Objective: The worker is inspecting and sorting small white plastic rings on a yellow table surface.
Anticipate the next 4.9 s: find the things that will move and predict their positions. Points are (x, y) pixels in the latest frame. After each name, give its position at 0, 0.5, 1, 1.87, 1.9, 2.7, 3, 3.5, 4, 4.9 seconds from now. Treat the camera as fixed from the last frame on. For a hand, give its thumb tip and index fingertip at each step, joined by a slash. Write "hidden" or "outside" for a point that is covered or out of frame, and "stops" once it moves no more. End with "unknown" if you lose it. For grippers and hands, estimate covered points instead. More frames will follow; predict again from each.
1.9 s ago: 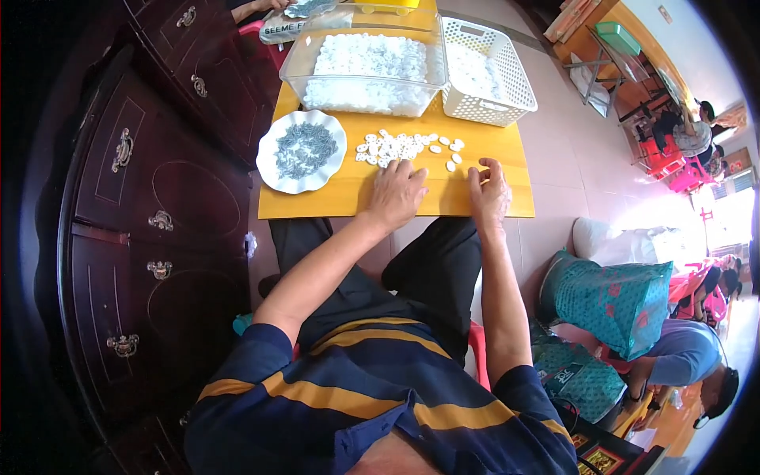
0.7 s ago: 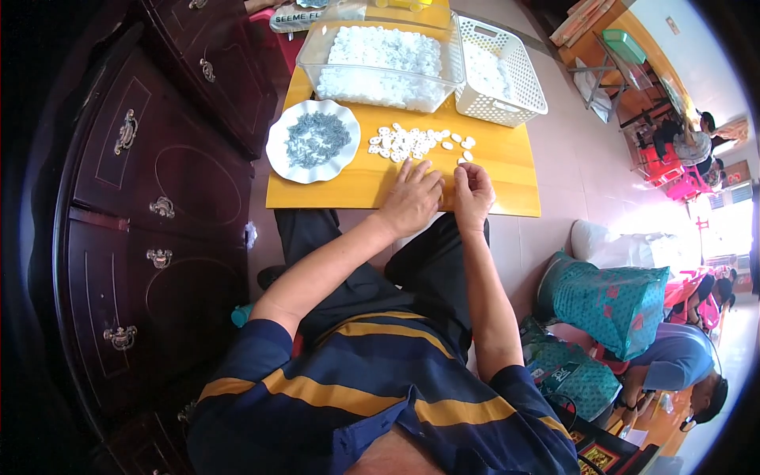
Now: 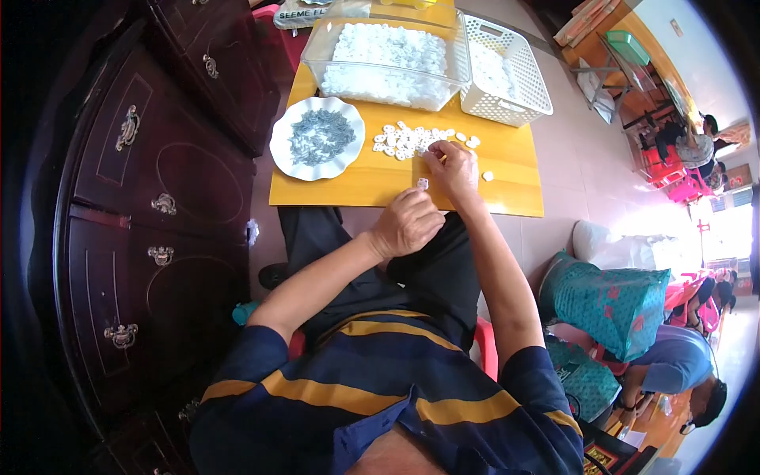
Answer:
white plastic ring: hidden hidden hidden (433, 232) (435, 231) (441, 231) (440, 230) (438, 235) (456, 226) (451, 228)
left hand: (440, 222)/(436, 222) (400, 221)/(399, 221) (390, 205)/(389, 201) (429, 231)/(429, 230) (428, 230)/(430, 230) (432, 226)/(435, 228) (433, 228)/(432, 228) (436, 232)/(436, 233) (394, 165)/(396, 154) (385, 173)/(385, 167)
right hand: (427, 155)/(433, 151) (420, 153)/(427, 153) (444, 161)/(447, 163) (435, 235)/(429, 235) (437, 233)/(432, 234) (446, 231)/(441, 232) (443, 231)/(441, 231) (438, 236)/(437, 238) (460, 227)/(456, 220) (454, 227)/(451, 225)

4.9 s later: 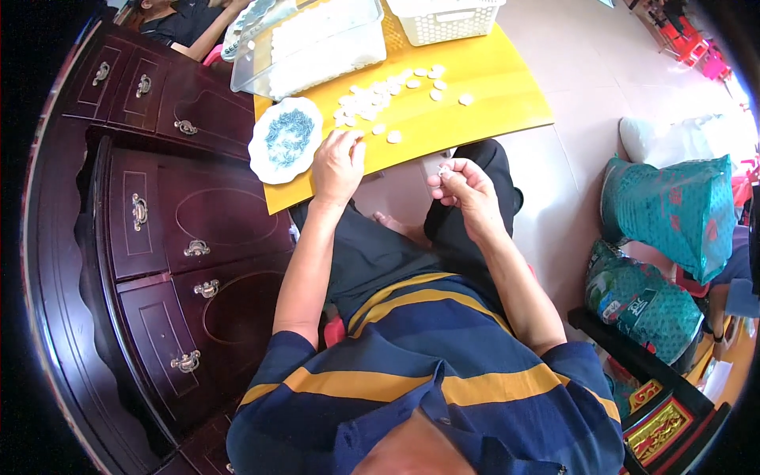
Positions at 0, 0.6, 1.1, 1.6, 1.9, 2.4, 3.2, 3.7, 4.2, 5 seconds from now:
white plastic ring: (444, 172) (446, 173) (443, 176) (439, 177) (436, 179) (434, 180) (430, 182) (433, 186) (432, 179) (436, 154)
white plastic ring: (378, 129) hidden hidden (404, 167) (413, 173) (420, 174) (427, 182) (433, 186) (434, 178) (439, 153)
left hand: (361, 143)/(359, 137) (381, 129)/(375, 126) (372, 143)/(373, 139) (404, 170)/(407, 164) (413, 174)/(414, 162) (420, 178)/(422, 167) (431, 190)/(434, 172) (436, 191)/(433, 174) (432, 186)/(429, 178) (427, 170)/(419, 148)
right hand: (446, 170)/(442, 169) (447, 171)/(443, 172) (446, 172)/(442, 173) (442, 174)/(438, 174) (438, 178)/(435, 177) (437, 180)/(433, 179) (436, 178)/(428, 181) (445, 180)/(438, 183) (441, 177)/(435, 181) (447, 148)/(443, 156)

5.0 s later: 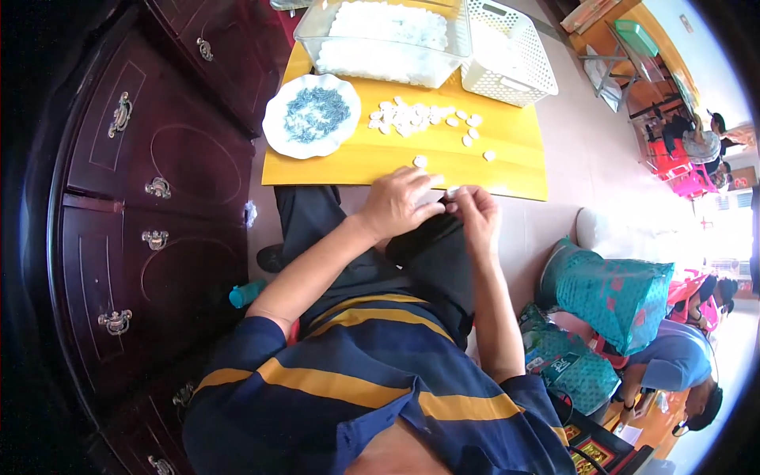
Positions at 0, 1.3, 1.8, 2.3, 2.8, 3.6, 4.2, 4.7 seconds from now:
white plastic ring: (451, 191) (495, 164) stops
left hand: (439, 202)/(440, 180) (408, 136)/(406, 136) (406, 143)/(407, 136) (318, 132)/(313, 112) (319, 123)/(316, 120) (426, 120)/(425, 117) (434, 124)/(441, 118) (433, 116)/(437, 112)
right hand: (461, 189)/(453, 195) (415, 165)/(421, 157) (421, 163)/(424, 162) (450, 179)/(443, 184) (443, 209)/(437, 213) (425, 222)/(424, 223) (425, 217)/(424, 219) unknown

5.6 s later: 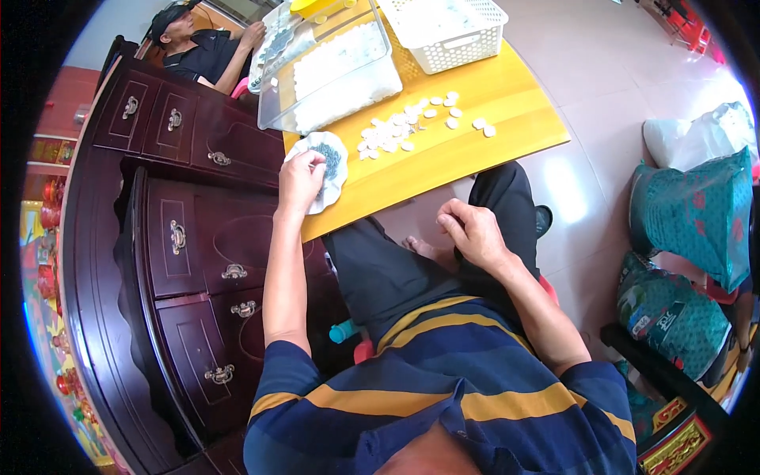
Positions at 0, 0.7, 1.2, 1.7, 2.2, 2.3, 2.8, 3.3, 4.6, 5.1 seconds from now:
left hand: (320, 162)/(322, 157) (410, 130)/(411, 127) (412, 130)/(409, 130) (407, 132)/(404, 132) (406, 133)/(404, 129) (406, 132)/(403, 129) (407, 129)/(401, 130) (442, 197)/(440, 194) (435, 180)/(436, 171) (451, 199)/(454, 193)
right hand: (442, 218)/(444, 219) (451, 208)/(451, 205) unknown

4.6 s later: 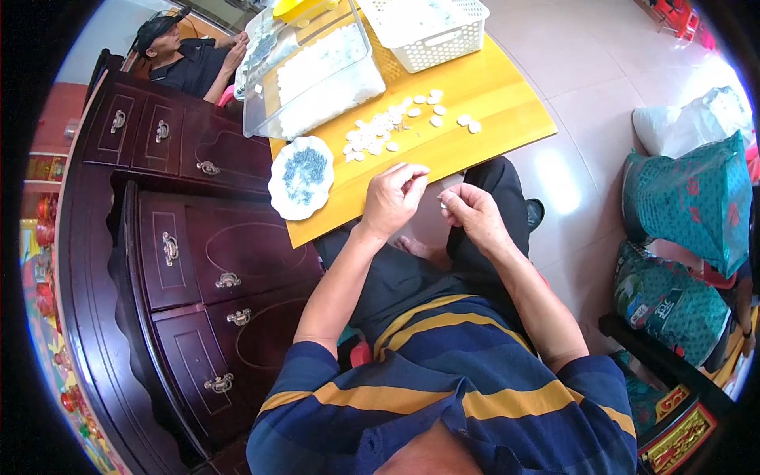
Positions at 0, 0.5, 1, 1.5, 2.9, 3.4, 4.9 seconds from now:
left hand: (423, 179)/(424, 170) (440, 197)/(443, 191) (435, 192)/(432, 193) (407, 128)/(403, 129) (385, 167)/(382, 163) (391, 157)/(386, 157) (432, 208)/(437, 199)

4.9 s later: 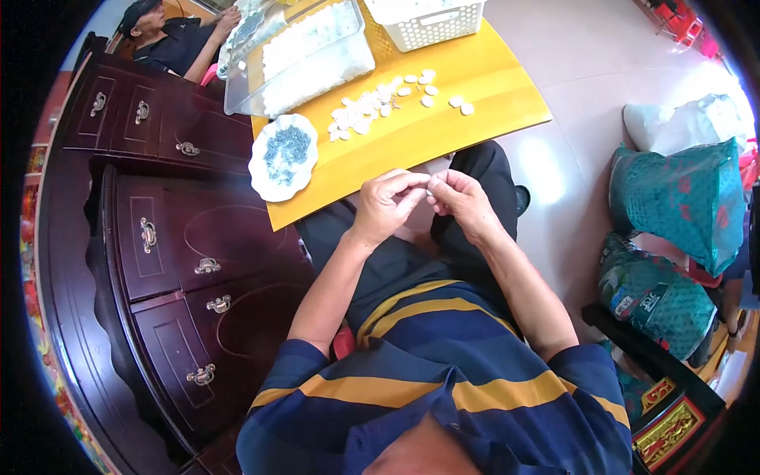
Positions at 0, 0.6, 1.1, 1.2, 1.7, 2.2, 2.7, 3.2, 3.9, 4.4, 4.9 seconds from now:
white plastic ring: (430, 184) (429, 186) (429, 191) (427, 190) (429, 189) (428, 190) (430, 189) (434, 184) (440, 178) stops
left hand: (421, 190)/(426, 181) (417, 183)/(418, 182) (420, 184)/(421, 181) (419, 184)/(421, 181) (419, 188)/(419, 186) (416, 187)/(418, 187) (421, 189)/(422, 187) (424, 189)/(425, 189) (381, 157)/(378, 147) (377, 125)/(377, 106) (389, 138)/(385, 126)
right hand: (432, 181)/(429, 190) (434, 180)/(430, 184) (431, 187)/(429, 185) (431, 188)/(428, 184) (433, 185)/(431, 176) (432, 186)/(432, 179) (433, 185)/(438, 179) (437, 182)/(440, 175) (443, 174)/(441, 183) stops

